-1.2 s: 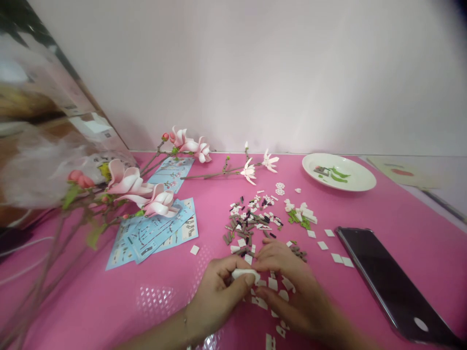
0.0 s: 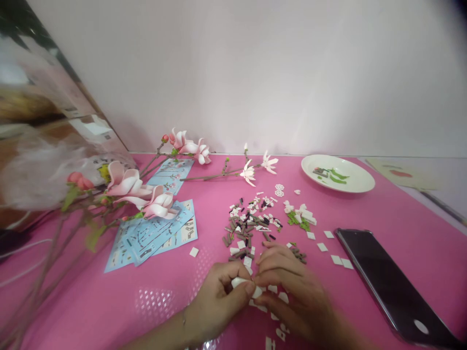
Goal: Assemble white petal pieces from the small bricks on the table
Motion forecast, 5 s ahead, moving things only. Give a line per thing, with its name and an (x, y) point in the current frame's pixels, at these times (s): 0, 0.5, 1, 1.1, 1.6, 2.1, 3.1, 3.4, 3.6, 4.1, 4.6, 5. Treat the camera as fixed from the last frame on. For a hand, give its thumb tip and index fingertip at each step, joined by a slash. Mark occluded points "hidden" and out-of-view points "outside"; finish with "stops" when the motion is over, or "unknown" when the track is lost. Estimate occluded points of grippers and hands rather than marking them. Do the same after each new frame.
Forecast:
white brick petal piece: (247, 287) (252, 281) (252, 284) (251, 287) (245, 291) (246, 291) (253, 270) (249, 264) (246, 260) (251, 270) (323, 309) outside
left hand: (258, 282)/(246, 298) (248, 271)/(244, 294) (248, 275)/(242, 296) (253, 281)/(243, 299) (259, 286)/(242, 303) (258, 283)/(241, 305) (252, 272)/(248, 271) (248, 263)/(243, 267) (246, 260)/(243, 263) (249, 273)/(248, 268) (231, 256)/(236, 249) (228, 254)/(234, 250)
right hand: (258, 291)/(256, 291) (261, 286)/(261, 283) (261, 290)/(260, 283) (260, 292)/(259, 285) (256, 296)/(254, 292) (256, 296)/(257, 290) (264, 275)/(264, 271) (286, 250)/(278, 256) (302, 237)/(293, 245) (262, 272)/(261, 269) (348, 325)/(338, 309) outside

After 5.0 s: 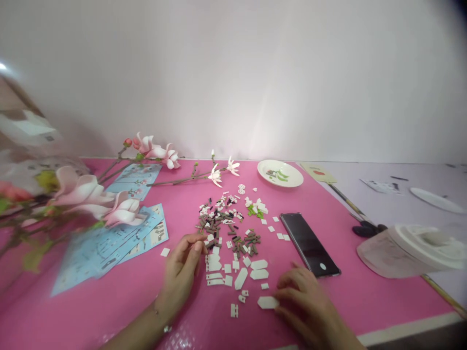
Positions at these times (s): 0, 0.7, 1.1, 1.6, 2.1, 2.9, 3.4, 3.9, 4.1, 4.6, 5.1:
small white tile: (265, 286) (264, 284) (272, 261) hidden hidden hidden hidden hidden hidden hidden hidden
left hand: (198, 242)/(204, 239) (198, 242)/(203, 242) (199, 240)/(205, 241) (197, 240)/(205, 241) (186, 231)/(193, 235) (205, 209)/(211, 205) (236, 240)/(242, 235) (203, 202)/(206, 199) (195, 203)/(200, 202) (195, 213)/(200, 210) (199, 210)/(201, 209)
right hand: (280, 298)/(277, 297) (268, 280)/(271, 289) (276, 258)/(278, 264) (248, 241)/(247, 249) (239, 238)/(235, 244) (249, 231)/(236, 225) stops

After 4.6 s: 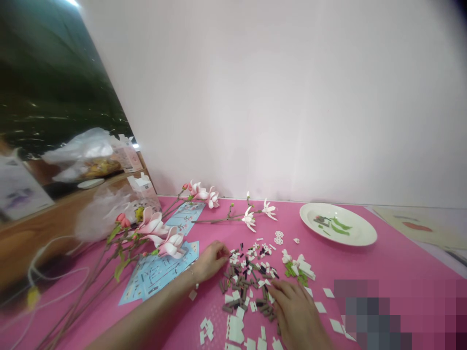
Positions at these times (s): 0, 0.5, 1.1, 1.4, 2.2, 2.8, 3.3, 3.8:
left hand: (224, 259)/(230, 256) (229, 255)/(230, 255) (232, 246)/(228, 250) (276, 289)/(277, 290) outside/(333, 338) (318, 335)/(320, 321) (231, 270)/(234, 275) (226, 299)/(229, 298)
right hand: (282, 299)/(266, 288) (281, 298)/(266, 288) (337, 274)/(337, 267) (347, 279)/(353, 273) (356, 278)/(361, 275) (346, 277)/(352, 275) (328, 272)/(330, 270) (308, 275)/(308, 269)

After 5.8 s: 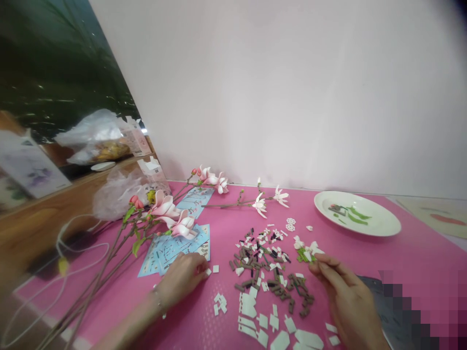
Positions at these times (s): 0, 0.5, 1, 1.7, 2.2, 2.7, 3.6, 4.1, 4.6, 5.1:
left hand: (207, 270)/(207, 274) (250, 288)/(253, 297) (251, 289)/(251, 294) (334, 299)/(331, 301) (313, 316)/(313, 306) (275, 259)/(279, 261) (252, 289)/(266, 277) (248, 280)/(261, 274) (238, 262)/(248, 261) (248, 281)/(260, 279)
right hand: (318, 261)/(318, 257) (321, 261)/(320, 257) (345, 261)/(348, 260) (349, 265)/(355, 263) (356, 265)/(360, 264) (352, 264)/(356, 263) (271, 294)/(265, 294) (272, 292)/(269, 297) (250, 341)/outside (284, 294)/(274, 296)

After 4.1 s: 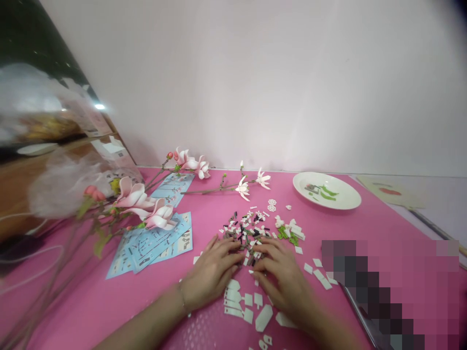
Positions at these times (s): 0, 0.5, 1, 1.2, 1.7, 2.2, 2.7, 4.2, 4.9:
left hand: (235, 264)/(247, 256) (224, 248)/(234, 246) (234, 266)/(246, 261) (241, 279)/(252, 269) (242, 276)/(247, 277) (241, 284)/(254, 268) (238, 273)/(246, 255) (233, 261)/(242, 243) (235, 260)/(239, 240)
right hand: (258, 272)/(255, 277) (238, 321)/(247, 329) (269, 272)/(260, 276) (264, 279)/(255, 283) (280, 254)/(277, 257) (272, 259)/(260, 253) (270, 256)/(261, 251) (278, 252)/(271, 231) (274, 256)/(267, 235)

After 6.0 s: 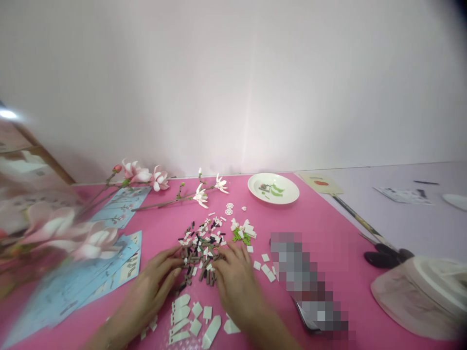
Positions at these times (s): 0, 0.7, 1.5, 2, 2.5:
left hand: (178, 271)/(186, 262) (184, 278)/(194, 267) (186, 282)/(198, 265) (185, 280)/(196, 265) (182, 278)/(191, 270)
right hand: (219, 267)/(210, 269) (216, 271)/(207, 266) (208, 278)/(201, 265) stops

